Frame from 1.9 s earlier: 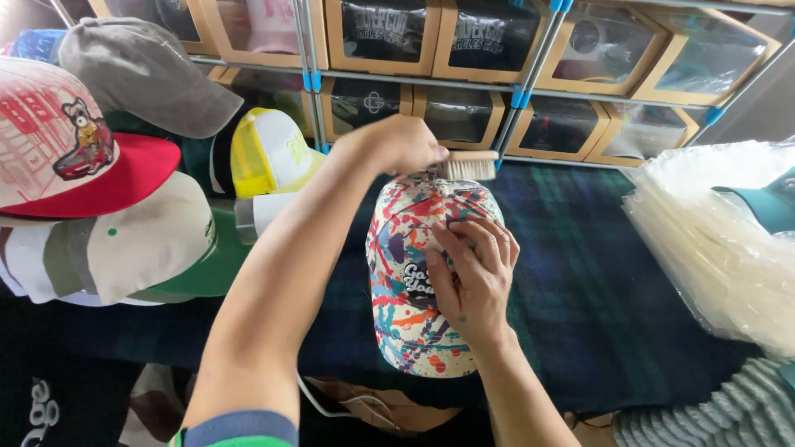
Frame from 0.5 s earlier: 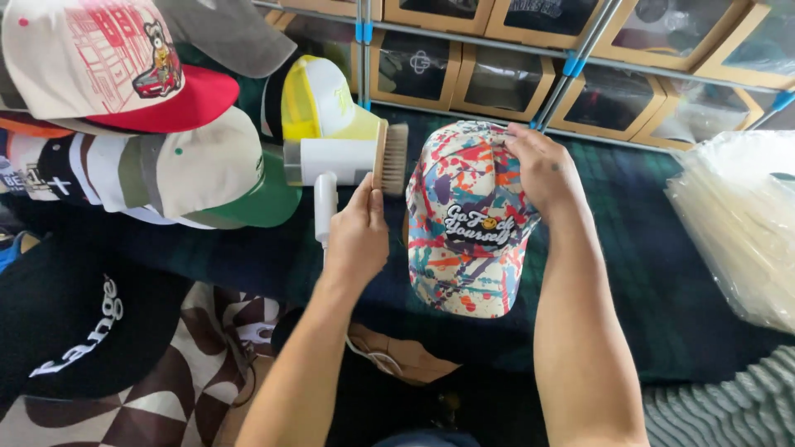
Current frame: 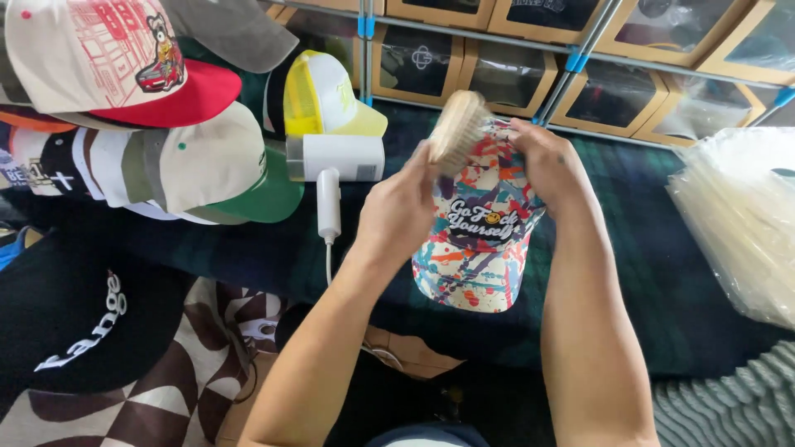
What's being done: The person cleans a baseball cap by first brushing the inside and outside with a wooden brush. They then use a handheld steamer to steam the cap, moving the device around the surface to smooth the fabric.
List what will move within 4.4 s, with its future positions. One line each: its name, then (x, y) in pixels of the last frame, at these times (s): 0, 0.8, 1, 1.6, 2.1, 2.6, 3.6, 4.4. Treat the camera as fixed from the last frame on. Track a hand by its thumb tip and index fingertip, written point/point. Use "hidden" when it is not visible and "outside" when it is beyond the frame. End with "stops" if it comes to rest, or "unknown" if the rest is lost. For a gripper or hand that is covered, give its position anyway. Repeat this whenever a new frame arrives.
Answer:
wooden brush: (452, 139) (471, 103) (451, 101) (426, 137) (439, 109) (395, 188) (472, 242) (378, 219)
left hand: (430, 177)/(428, 146) (434, 121)/(445, 114) (426, 100)/(427, 114) (419, 145)/(403, 147) (411, 138)/(413, 117) (393, 225)/(385, 195) (435, 234)/(448, 224) (345, 227)/(350, 209)
right hand: (507, 145)/(500, 130) (529, 139)/(513, 125) (542, 143)/(532, 135) (550, 152)/(535, 145) (510, 148)/(493, 131) (511, 138)/(492, 128) (512, 136)/(496, 131) (518, 125)/(493, 124)

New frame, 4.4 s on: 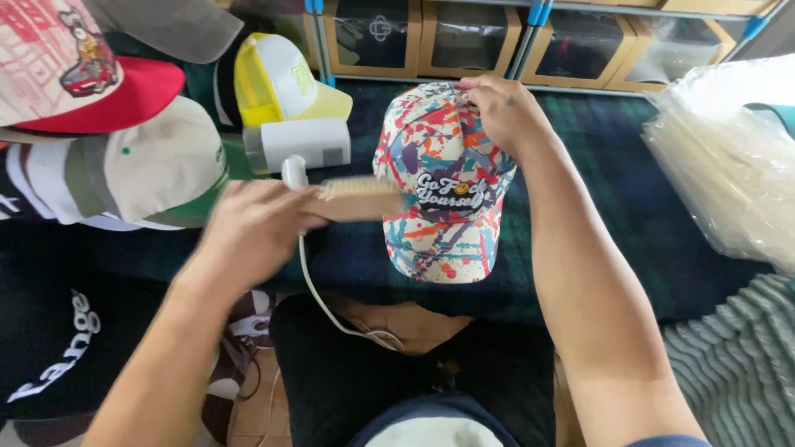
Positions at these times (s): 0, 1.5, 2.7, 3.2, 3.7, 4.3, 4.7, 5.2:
wooden brush: (348, 201) (420, 78) (453, 67) (521, 151) (536, 160) (524, 141) (457, 259) (411, 228)
left hand: (314, 214)/(317, 195) (396, 97)/(400, 82) (412, 123)/(394, 101) (444, 90)/(444, 83) (429, 82)/(436, 73) (419, 93)/(435, 78) (350, 238)/(359, 222) (342, 270)/(419, 256)
right hand: (480, 85)/(456, 88) (480, 94)/(465, 101) (485, 85)/(476, 83) (535, 168)/(531, 161) (541, 213)/(550, 186) (522, 179)/(521, 166) (503, 294)/(492, 275) (449, 252)/(458, 254)

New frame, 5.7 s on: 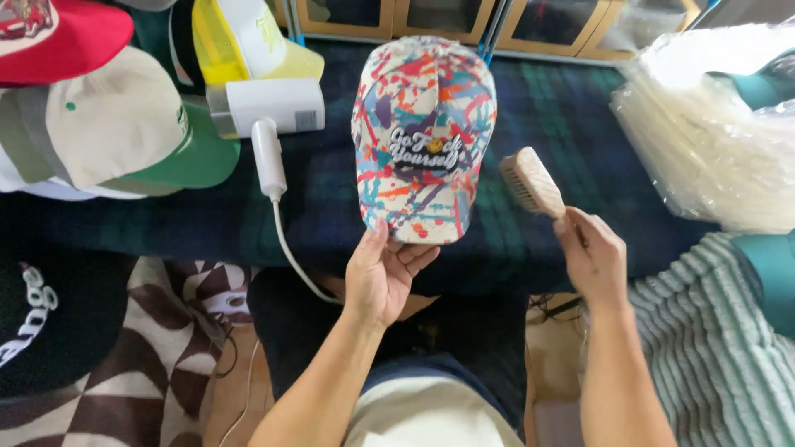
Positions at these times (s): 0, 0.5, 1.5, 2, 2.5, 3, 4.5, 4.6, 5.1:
wooden brush: (539, 190) (534, 187) (423, 194) (434, 112) (562, 126) hidden (555, 157) stops
white handheld steamer: (266, 109) (266, 109) (266, 109) (266, 109) (266, 109) (266, 109) (267, 102) (266, 88) outside
left hand: (379, 221)/(394, 206) (381, 221)/(403, 216) (387, 226)/(405, 226) (384, 224)/(401, 229) (374, 228)/(383, 247) (358, 51)/(358, 34) (285, 143)/(273, 149) (285, 136)/(275, 139) outside
right hand: (556, 222)/(563, 210) (555, 221)/(557, 210) (464, 203)/(469, 202) (466, 153)/(465, 146) (564, 160)/(575, 155) (507, 86)/(510, 67) (493, 60)/(449, 72) (497, 52)/(456, 65) (474, 37)/(460, 41)

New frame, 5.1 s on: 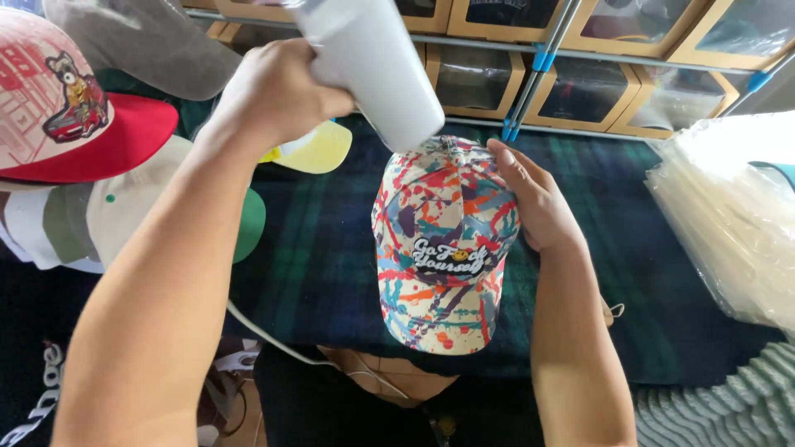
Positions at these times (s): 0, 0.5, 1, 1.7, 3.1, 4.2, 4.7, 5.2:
white handheld steamer: (366, 60) (493, 66) (514, 69) (505, 69) (307, 201) (467, 59) (401, 57) (324, 108)
left hand: (350, 104)/(334, 88) (440, 83)/(437, 51) (460, 81)/(465, 56) (456, 74)/(456, 56) (319, 237)/(305, 248) (420, 79)/(421, 52) (382, 89)/(366, 88) (321, 149)/(297, 155)
right hand: (501, 154)/(487, 143) (510, 147)/(472, 146) (488, 169)/(481, 155) (478, 177)/(478, 154) (482, 170)/(488, 145) stops

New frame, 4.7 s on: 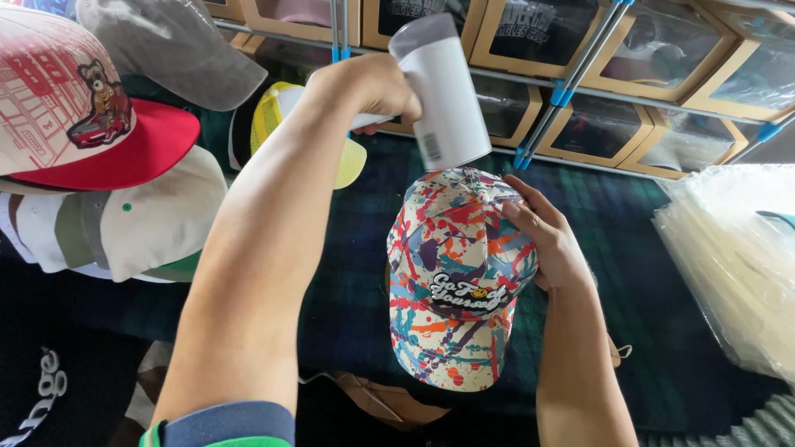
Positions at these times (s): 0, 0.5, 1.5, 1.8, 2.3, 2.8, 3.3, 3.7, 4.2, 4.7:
white handheld steamer: (439, 96) (354, 136) (331, 209) (330, 197) (359, 149) (526, 110) (391, 82) (740, 163) (707, 142) (608, 156)
left hand: (411, 121)/(394, 117) (345, 174)/(319, 176) (329, 247)/(324, 256) (323, 234)/(311, 246) (349, 180)/(338, 186) (475, 120)/(476, 85) (367, 123)/(336, 107) (693, 274)/(654, 174) (499, 168)/(477, 130) (430, 178)/(442, 171)
right hand: (509, 205)/(506, 177) (506, 206)/(505, 182) (513, 205)/(508, 183) (511, 204)/(506, 183) (510, 202)/(505, 178) (506, 208)/(497, 189) (534, 196)/(539, 178) (752, 292)/(683, 183) (677, 223)/(683, 220) (637, 203)/(631, 209)

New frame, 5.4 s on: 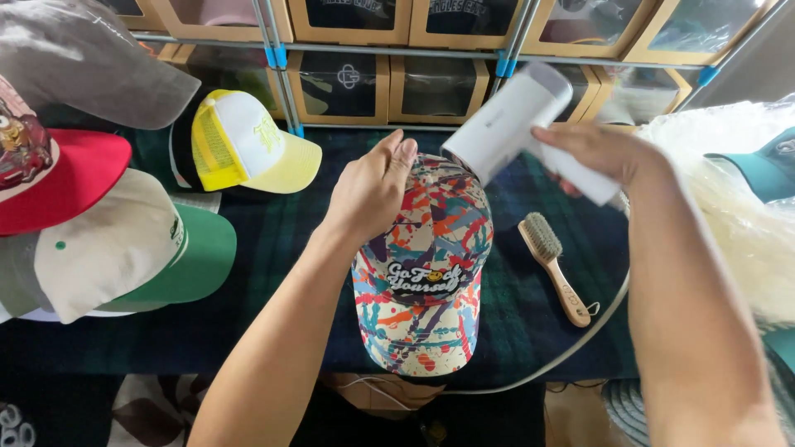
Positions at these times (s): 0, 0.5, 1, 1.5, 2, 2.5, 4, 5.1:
white handheld steamer: (509, 124) (522, 114) (556, 130) (563, 236) (576, 221) (547, 123) (518, 151) (551, 191)
left hand: (411, 144)/(397, 133) (418, 150)/(432, 163) (434, 149)/(427, 163) (420, 149)/(423, 152) (418, 150)/(427, 152) (422, 150)/(410, 137) (416, 162)/(424, 155) (411, 168)/(419, 144)
right hand: (535, 134)/(530, 153) (548, 145)/(546, 127) (567, 173)/(557, 173) (570, 264)/(543, 274) (583, 254)/(566, 254) (565, 163)/(572, 155) (537, 201)/(552, 161) (537, 266)/(575, 241)

